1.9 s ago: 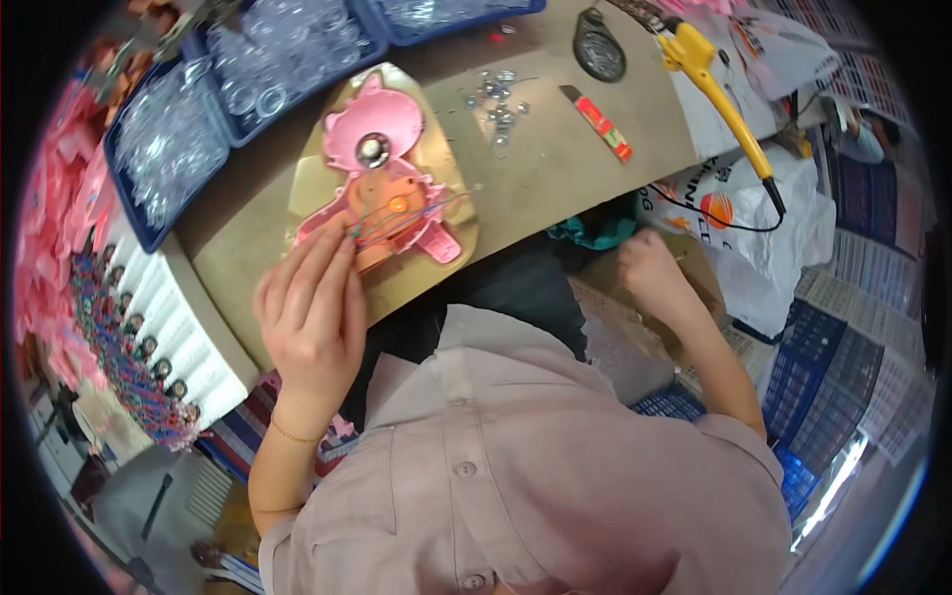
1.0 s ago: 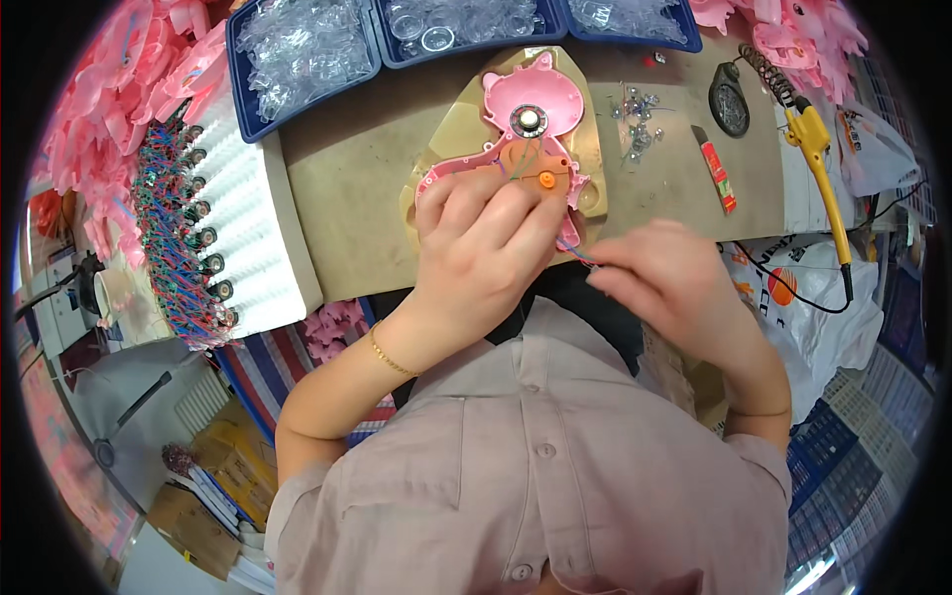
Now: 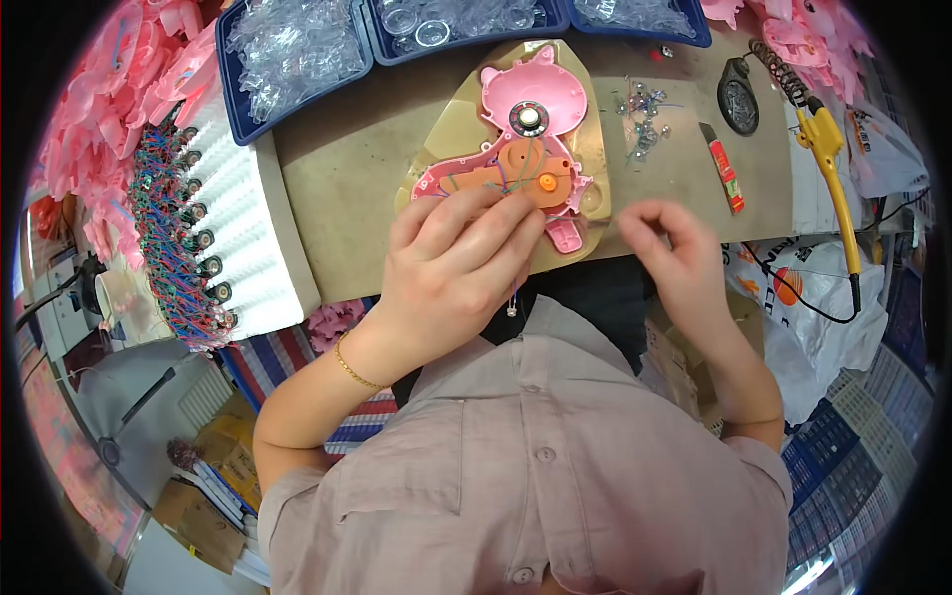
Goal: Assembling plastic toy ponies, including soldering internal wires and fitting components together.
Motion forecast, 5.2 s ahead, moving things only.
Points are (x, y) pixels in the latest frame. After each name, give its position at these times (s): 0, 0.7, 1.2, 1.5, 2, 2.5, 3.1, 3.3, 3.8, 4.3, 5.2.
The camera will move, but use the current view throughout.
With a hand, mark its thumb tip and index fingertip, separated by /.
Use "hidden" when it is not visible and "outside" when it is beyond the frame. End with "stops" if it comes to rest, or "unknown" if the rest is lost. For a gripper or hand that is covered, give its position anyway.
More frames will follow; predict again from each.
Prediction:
pink pony half shell with painted eye: hidden hidden hidden hidden hidden hidden (114, 92) (93, 162) (209, 183) (233, 183) (291, 187)
coloured wire harness with small circuit board: (506, 181) (494, 191) (496, 189) (490, 192) (492, 188) (487, 186) stops
clear plastic ring piece: hidden hidden hidden hidden hidden hidden hidden (616, 71) (596, 189) (603, 197) (589, 194)
left hand: (517, 246)/(532, 217) (516, 260)/(526, 232) (519, 258)/(530, 231) (518, 259)/(527, 236) (518, 260)/(541, 219) (429, 237)/(453, 183) (132, 107)/(135, 89) (77, 214)/(83, 181) (159, 246)/(172, 196) (180, 254)/(195, 189) (226, 253)/(246, 179)
right hand: (613, 235)/(619, 222) (591, 188)/(594, 175) (602, 190)/(599, 180) (590, 177)/(595, 159) (544, 115)/(547, 100) (534, 5)/outside outside (602, 86)/(598, 36) (620, 238)/(591, 186) (597, 220)/(609, 181) (600, 232)/(600, 211)

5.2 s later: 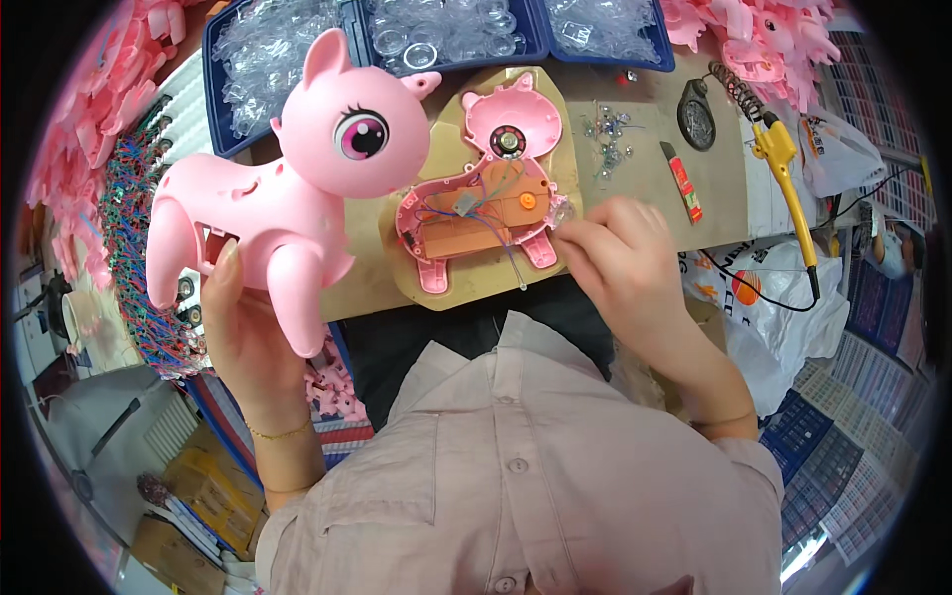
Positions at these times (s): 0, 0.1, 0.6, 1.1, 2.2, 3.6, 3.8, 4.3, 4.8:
pink pony half shell with painted eye: (280, 205) (280, 204) (293, 202) (227, 217) (314, 222) (446, 182) (449, 182) (563, 190) (543, 175)
left hand: (213, 271)/(233, 194) (212, 274)/(234, 198) (226, 264)/(250, 193) (184, 272)/(196, 215) (307, 269)/(317, 212) (461, 241)/(438, 196) (462, 240)/(438, 199) (472, 222)/(510, 151) (458, 241)/(465, 202)
right hand: (571, 247)/(572, 228) (564, 245)/(565, 230) (579, 232)/(586, 223) (632, 200)/(633, 177) (524, 303)/(511, 291) (482, 229)/(490, 215) (483, 225)/(493, 221) (550, 221)/(532, 164) (538, 230)/(484, 158)

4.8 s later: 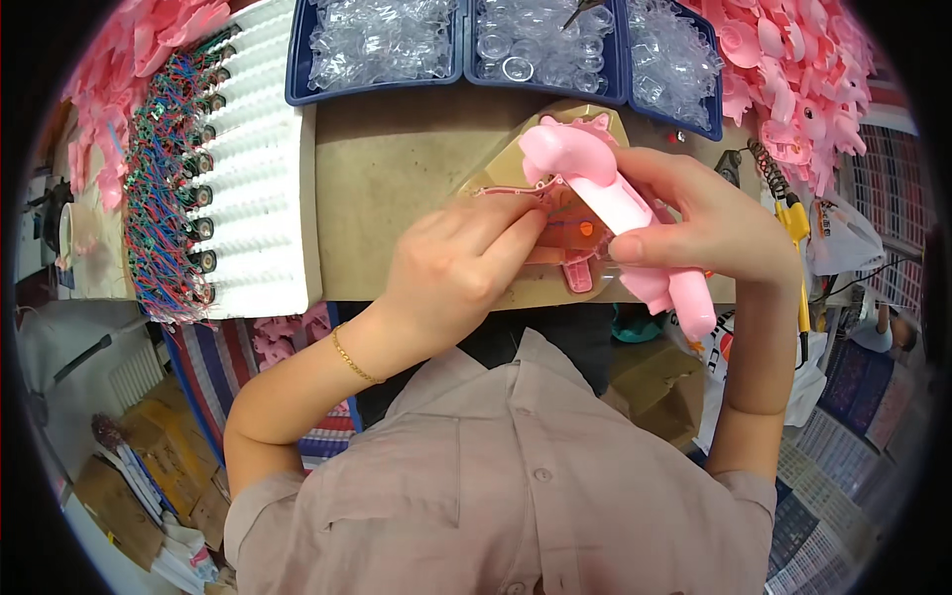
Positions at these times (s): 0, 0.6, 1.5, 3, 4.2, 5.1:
pink pony half shell with painted eye: (617, 208) (599, 191) (541, 217) (578, 207) stops
black pneumatic screwdriver with blue tube: hidden hidden outside outside outside (803, 13)
left hand: (514, 250)/(532, 215) (531, 291)/(571, 247) (452, 282)/(458, 242) (527, 271)/(575, 197) (553, 274)/(578, 198) (600, 234)/(596, 152)
right hand: (617, 255)/(567, 180) (589, 213)/(576, 205) (579, 270)/(518, 186) (581, 93)/(583, 83) (639, 92)/(621, 106) unknown

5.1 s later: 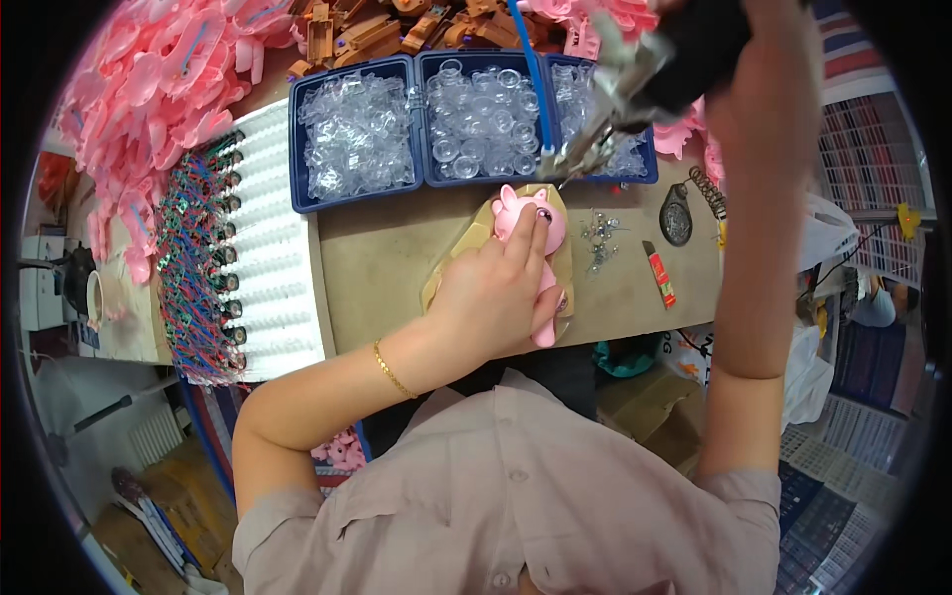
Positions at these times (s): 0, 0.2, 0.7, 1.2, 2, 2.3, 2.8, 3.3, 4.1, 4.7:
black pneumatic screwdriver with blue tube: (662, 71) (671, 90) (632, 110) (742, 151) (775, 273) (732, 302) (821, 159) (683, 147) (619, 153) (576, 130)
left hand: (552, 291)/(539, 225) (553, 292)/(541, 226) (547, 288)/(536, 226) (513, 273)/(531, 214) (519, 272)/(540, 216) (521, 267)/(540, 215) (501, 219)/(504, 206) (404, 116)/(391, 118) (422, 301)/(423, 282) (482, 385)/(476, 384)

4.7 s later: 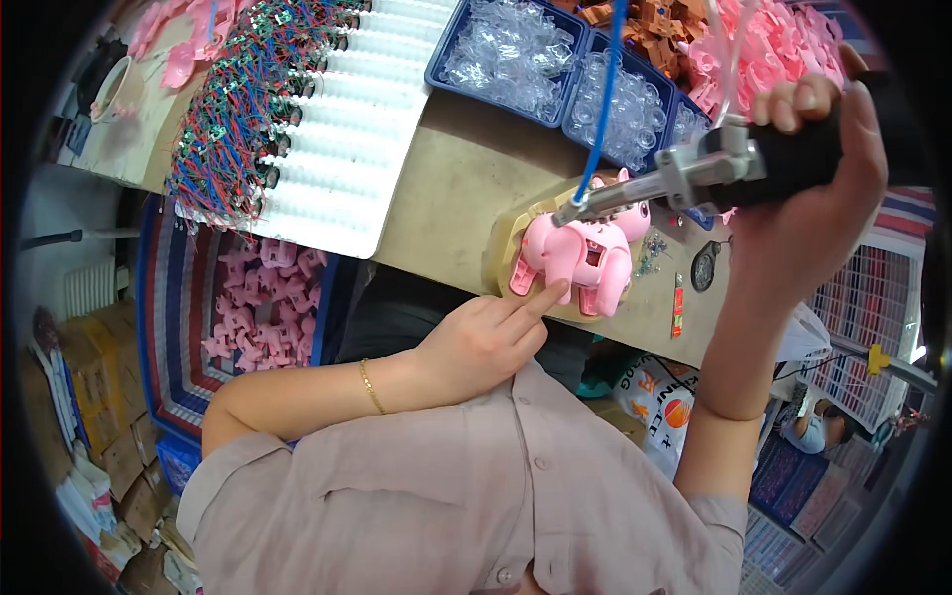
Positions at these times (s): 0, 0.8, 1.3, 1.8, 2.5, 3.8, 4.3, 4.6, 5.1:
pink pony half shell with speaker and gearbox: (522, 274) (522, 274) (522, 274) hidden hidden (497, 325) (483, 218) (471, 219) (473, 223)
pink pony half shell with painted eye: (589, 242) (589, 242) (589, 242) (589, 242) (590, 235) (538, 251) (519, 244) (526, 227) (524, 280)
clear plastic ring piece: hidden hidden hidden hidden hidden (519, 186) (494, 198) (485, 186) (474, 258)
black pneumatic screwdriver with blue tube: (744, 161) (758, 267) (757, 101) (767, 82) (780, 54) stops
left hand: (522, 337)/(520, 333) (521, 344)/(513, 344) (560, 246)/(565, 236) (617, 275)/(626, 254) (561, 271)/(585, 235) (535, 262)/(556, 248) (540, 306)/(535, 243) (563, 311)/(544, 220) (540, 342)/(545, 274)
right hand: (860, 118)/(821, 97) (883, 233)/(867, 139) (861, 149)/(849, 111) (643, 271)/(644, 256) (584, 282)/(602, 254) (679, 261)/(669, 247) (557, 300)/(577, 281) (573, 289)/(600, 237) (626, 269)/(607, 223)

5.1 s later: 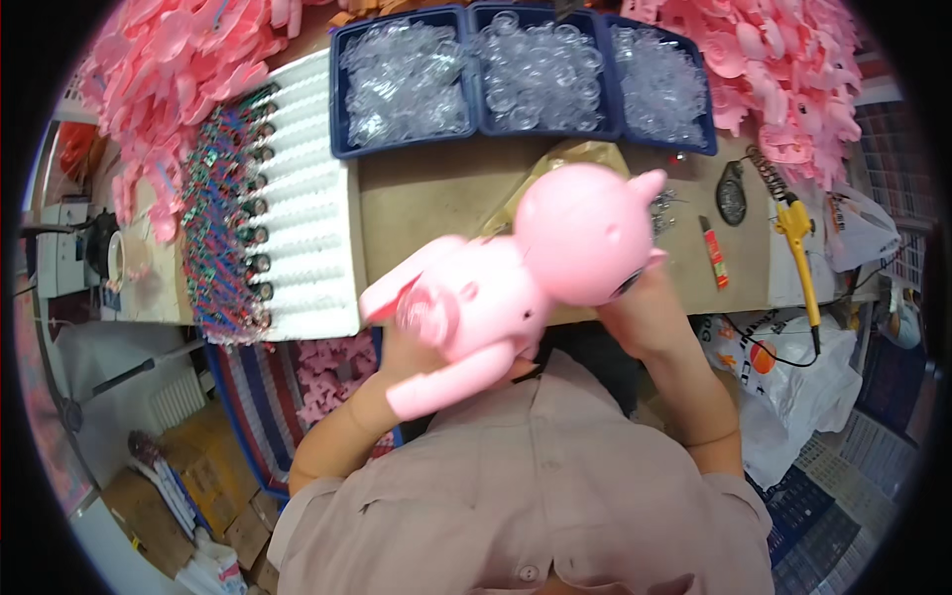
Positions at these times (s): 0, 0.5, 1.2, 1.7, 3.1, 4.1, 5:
pink pony half shell with speaker and gearbox: (416, 275) (510, 410) hidden hidden hidden hidden hidden
pink pony half shell with painted eye: (509, 297) (516, 315) (428, 359) hidden hidden hidden hidden
clear plastic ring piece: (422, 312) (489, 385) hidden hidden hidden hidden hidden
empty pink pony half shell: hidden hidden hidden hidden (582, 233) (581, 205) (581, 205)
orange-brown gearbox: hidden hidden hidden hidden hidden (525, 261) (559, 302)
left hand: (530, 362)/(516, 290) (505, 317)/(507, 299) (383, 367)/(430, 333) (376, 355)/(376, 345) outside (502, 233)/(506, 234) (538, 329)/(558, 274)
right hand: (575, 268)/(555, 213) (685, 229)/(594, 232) (493, 401)/(456, 237) (575, 229)/(569, 221) (627, 291)/(615, 268) (589, 281)/(588, 254) (610, 314)/(599, 253)

